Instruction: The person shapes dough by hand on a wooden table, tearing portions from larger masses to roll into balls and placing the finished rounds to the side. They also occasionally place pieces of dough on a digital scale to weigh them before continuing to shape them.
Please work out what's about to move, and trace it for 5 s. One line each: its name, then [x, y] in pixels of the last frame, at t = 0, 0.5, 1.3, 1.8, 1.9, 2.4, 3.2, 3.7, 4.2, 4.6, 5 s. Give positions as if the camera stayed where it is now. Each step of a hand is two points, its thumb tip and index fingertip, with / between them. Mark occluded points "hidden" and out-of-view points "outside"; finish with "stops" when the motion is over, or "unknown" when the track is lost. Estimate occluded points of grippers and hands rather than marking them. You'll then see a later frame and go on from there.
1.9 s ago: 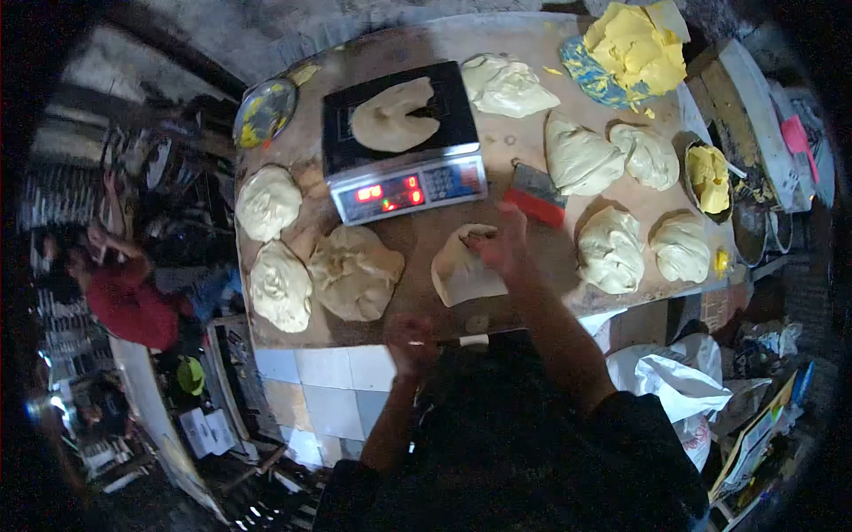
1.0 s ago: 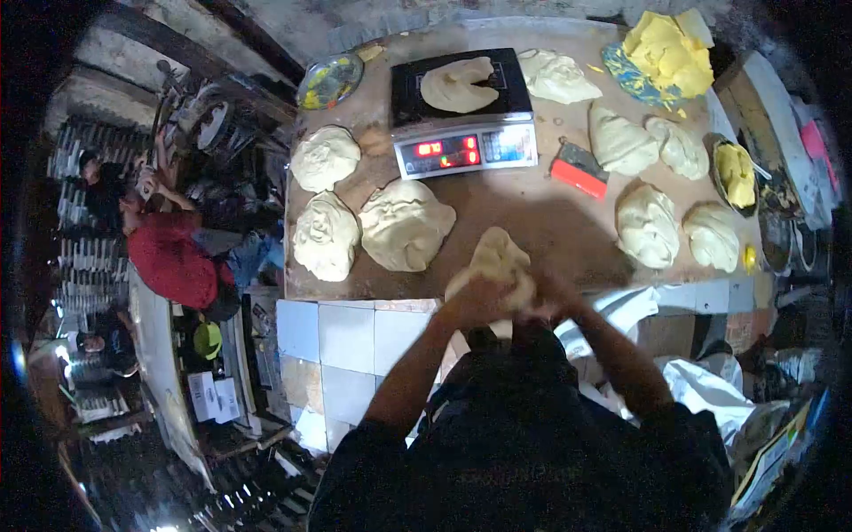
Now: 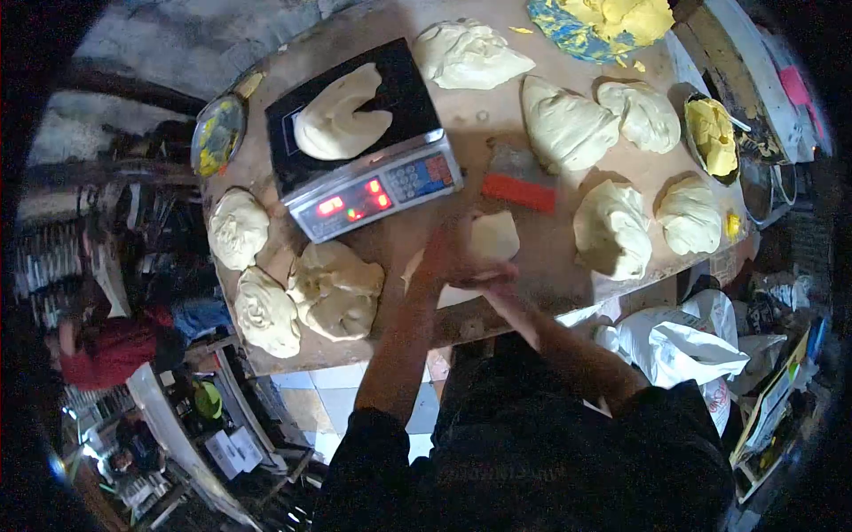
pale dough portion: [469, 255] [444, 419] [471, 258] [450, 374] [448, 368] [465, 272] [442, 364] [476, 305] [477, 284] [452, 270] [424, 343]
left hand: [502, 270]/[480, 222] [474, 416]/[448, 368] [499, 263]/[476, 211] [465, 361]/[454, 337] [462, 365]/[452, 343] [439, 249]/[419, 234] [458, 374]/[448, 343] [461, 312]/[448, 281] [462, 309]/[432, 270] [476, 285]/[462, 228] [429, 332]/[398, 300]
right hand: [468, 276]/[480, 241] [454, 410]/[443, 358] [483, 286]/[490, 260] [455, 382]/[443, 349] [454, 378]/[450, 344] [489, 271]/[494, 247] [459, 375]/[441, 341] [489, 294]/[489, 260] [440, 261]/[435, 253] [469, 246]/[478, 228] [434, 285]/[444, 270]

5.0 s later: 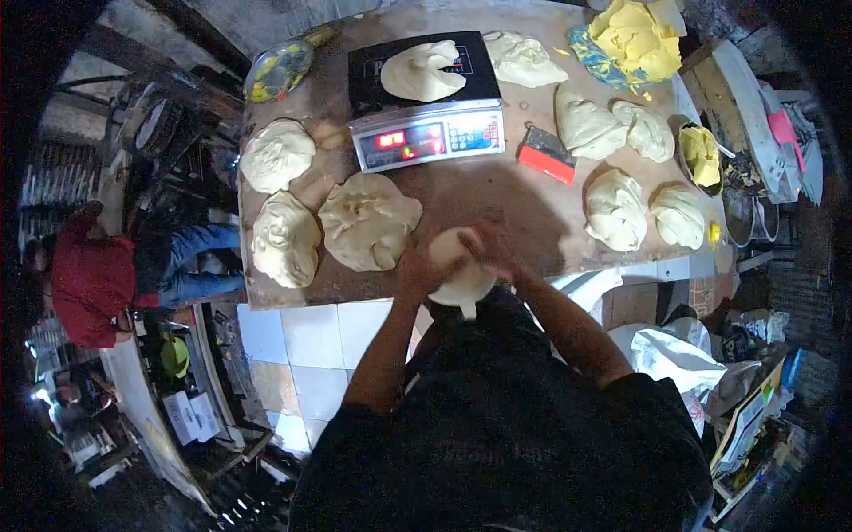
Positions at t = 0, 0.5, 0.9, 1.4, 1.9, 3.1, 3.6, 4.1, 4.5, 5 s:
pale dough portion: [461, 266] [470, 213] [480, 215] [485, 241] [414, 223] [268, 137] stops
pale dough portion: [277, 154] [277, 154] [277, 154] [277, 154] [277, 154] [496, 226] [493, 223] [505, 215] [516, 263] [487, 245]
left hand: [464, 260]/[436, 233] [475, 210]/[453, 202] [477, 221]/[442, 188] [477, 243]/[442, 228] [385, 245]/[389, 226] [250, 140]/[249, 137] [352, 153]/[325, 138] [554, 219]/[536, 190] [522, 302]/[518, 272] [472, 245]/[467, 215]
right hand: [469, 227]/[476, 219] [507, 189]/[491, 194] [487, 176]/[482, 174] [489, 195]/[483, 187] [437, 170]/[419, 180] [566, 271]/[559, 238] [481, 204]/[473, 208] [533, 218]/[551, 181] [516, 289]/[524, 268] [525, 237]/[525, 215]

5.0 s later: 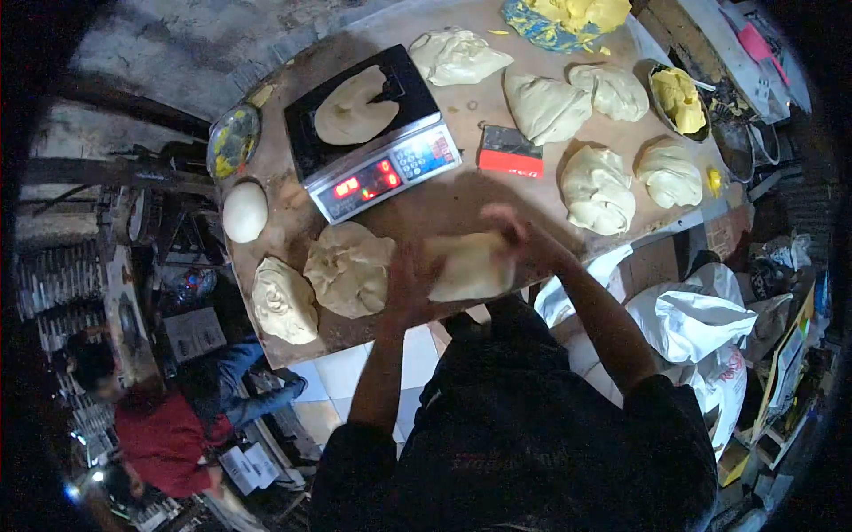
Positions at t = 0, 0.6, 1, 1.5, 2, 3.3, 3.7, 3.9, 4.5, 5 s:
pale dough portion: [466, 266] [455, 284] [464, 277] [470, 238] [472, 274] [478, 228] [466, 273] [476, 274] [482, 257] [468, 245]
left hand: [448, 273]/[435, 245] [479, 305]/[465, 275] [473, 320]/[479, 296] [445, 208]/[427, 190] [483, 278]/[476, 254] [498, 233]/[482, 201] [473, 302]/[457, 291] [486, 336]/[477, 308] [472, 246]/[455, 210] [478, 247]/[475, 196]
right hand: [498, 253]/[494, 229] [477, 299]/[474, 259] [480, 327]/[474, 299] [499, 210]/[510, 199] [480, 288]/[466, 250] [478, 235]/[481, 212] [468, 306]/[454, 278] [486, 335]/[478, 300] [464, 221]/[464, 216] [495, 239]/[499, 211]

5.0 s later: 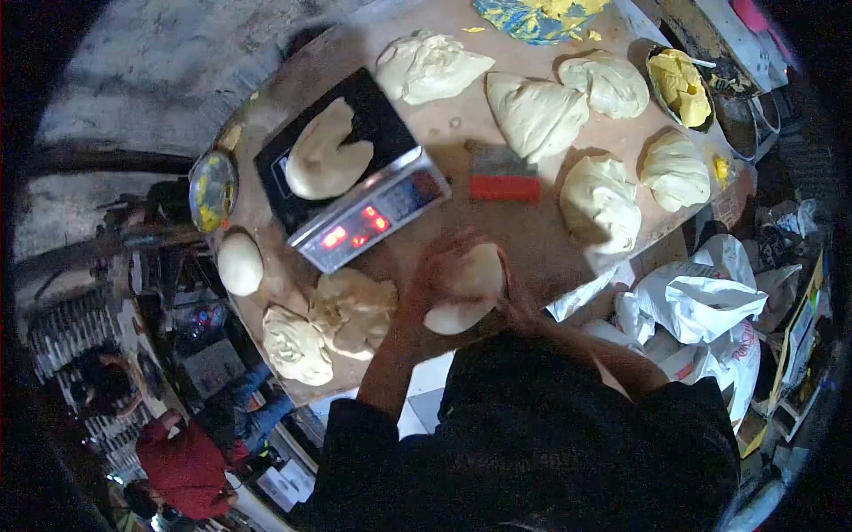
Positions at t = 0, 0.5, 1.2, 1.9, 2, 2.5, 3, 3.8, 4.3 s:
pale dough portion: [467, 286] [442, 347] [466, 274] [489, 309] [479, 293] [400, 326] [307, 463] [291, 372] [293, 372]
pale dough portion: [296, 346] [296, 346] [296, 346] [296, 346] [296, 346] [296, 346] [296, 351] [448, 318] [474, 267]
left hand: [477, 292]/[469, 238] [437, 333]/[404, 308] [475, 260]/[435, 241] [480, 314]/[446, 296] [471, 325]/[439, 302] [387, 355]/[388, 321] [325, 480]/[315, 452] [294, 385]/[285, 376] [335, 348]/[323, 337]
right hand: [494, 281]/[496, 248] [441, 325]/[440, 308] [481, 254]/[477, 245] [470, 282]/[460, 270] [489, 252]/[485, 246] [417, 275]/[407, 280] [275, 346]/[291, 338] [482, 399]/[476, 353] [522, 226]/[489, 231]

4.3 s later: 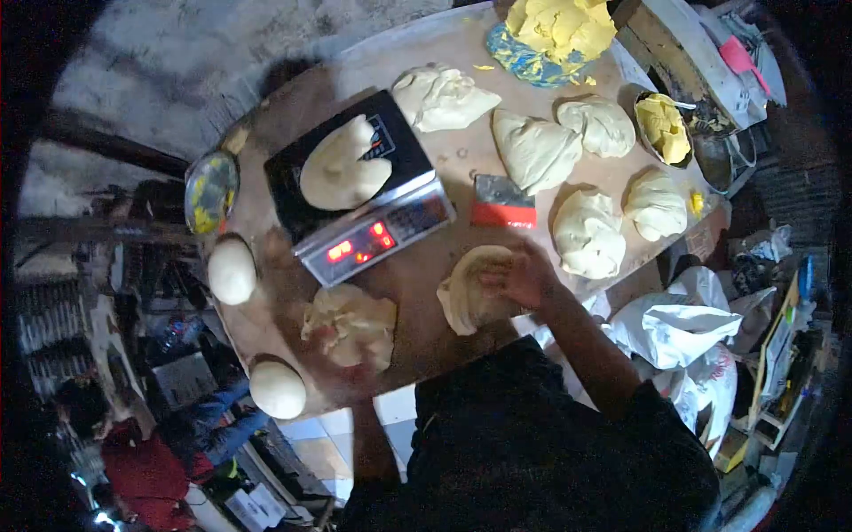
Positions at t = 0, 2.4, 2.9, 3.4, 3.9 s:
pale dough portion: [477, 287] [480, 356] [481, 306] [481, 287] [479, 353]
left hand: [330, 363]/[319, 352] [492, 381]/[481, 360] [469, 293]/[446, 276] [498, 287]/[479, 258] [502, 397]/[490, 373]
right hand: [526, 248]/[492, 254] [484, 401]/[473, 375] [489, 282]/[500, 253] [513, 306]/[486, 278] [485, 401]/[476, 370]

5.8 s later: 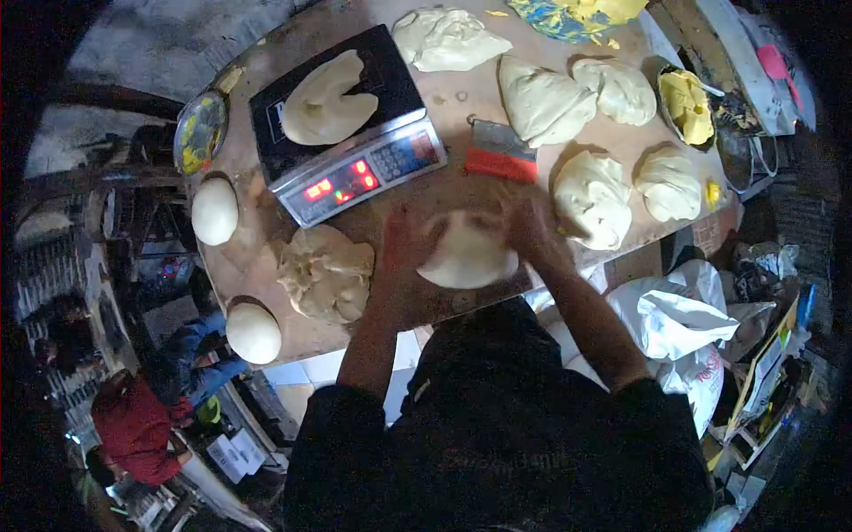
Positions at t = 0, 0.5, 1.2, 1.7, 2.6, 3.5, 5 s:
pale dough portion: [467, 249] [468, 251] [423, 332] [420, 282] [477, 270] [307, 300] [240, 256]
pale dough portion: [325, 273] [325, 273] [325, 273] [325, 273] [325, 273] [325, 273] [437, 225]
left hand: [461, 303]/[449, 275] [462, 276]/[432, 232] [433, 322]/[401, 279] [405, 274]/[376, 247] [471, 247]/[432, 213] [295, 325]/[310, 298] [438, 293]/[437, 256]
right hand: [480, 223]/[483, 200] [454, 205]/[448, 200] [425, 298]/[428, 281] [449, 250]/[452, 247] [460, 242]/[455, 230] [392, 258]/[386, 249] [502, 188]/[500, 173]

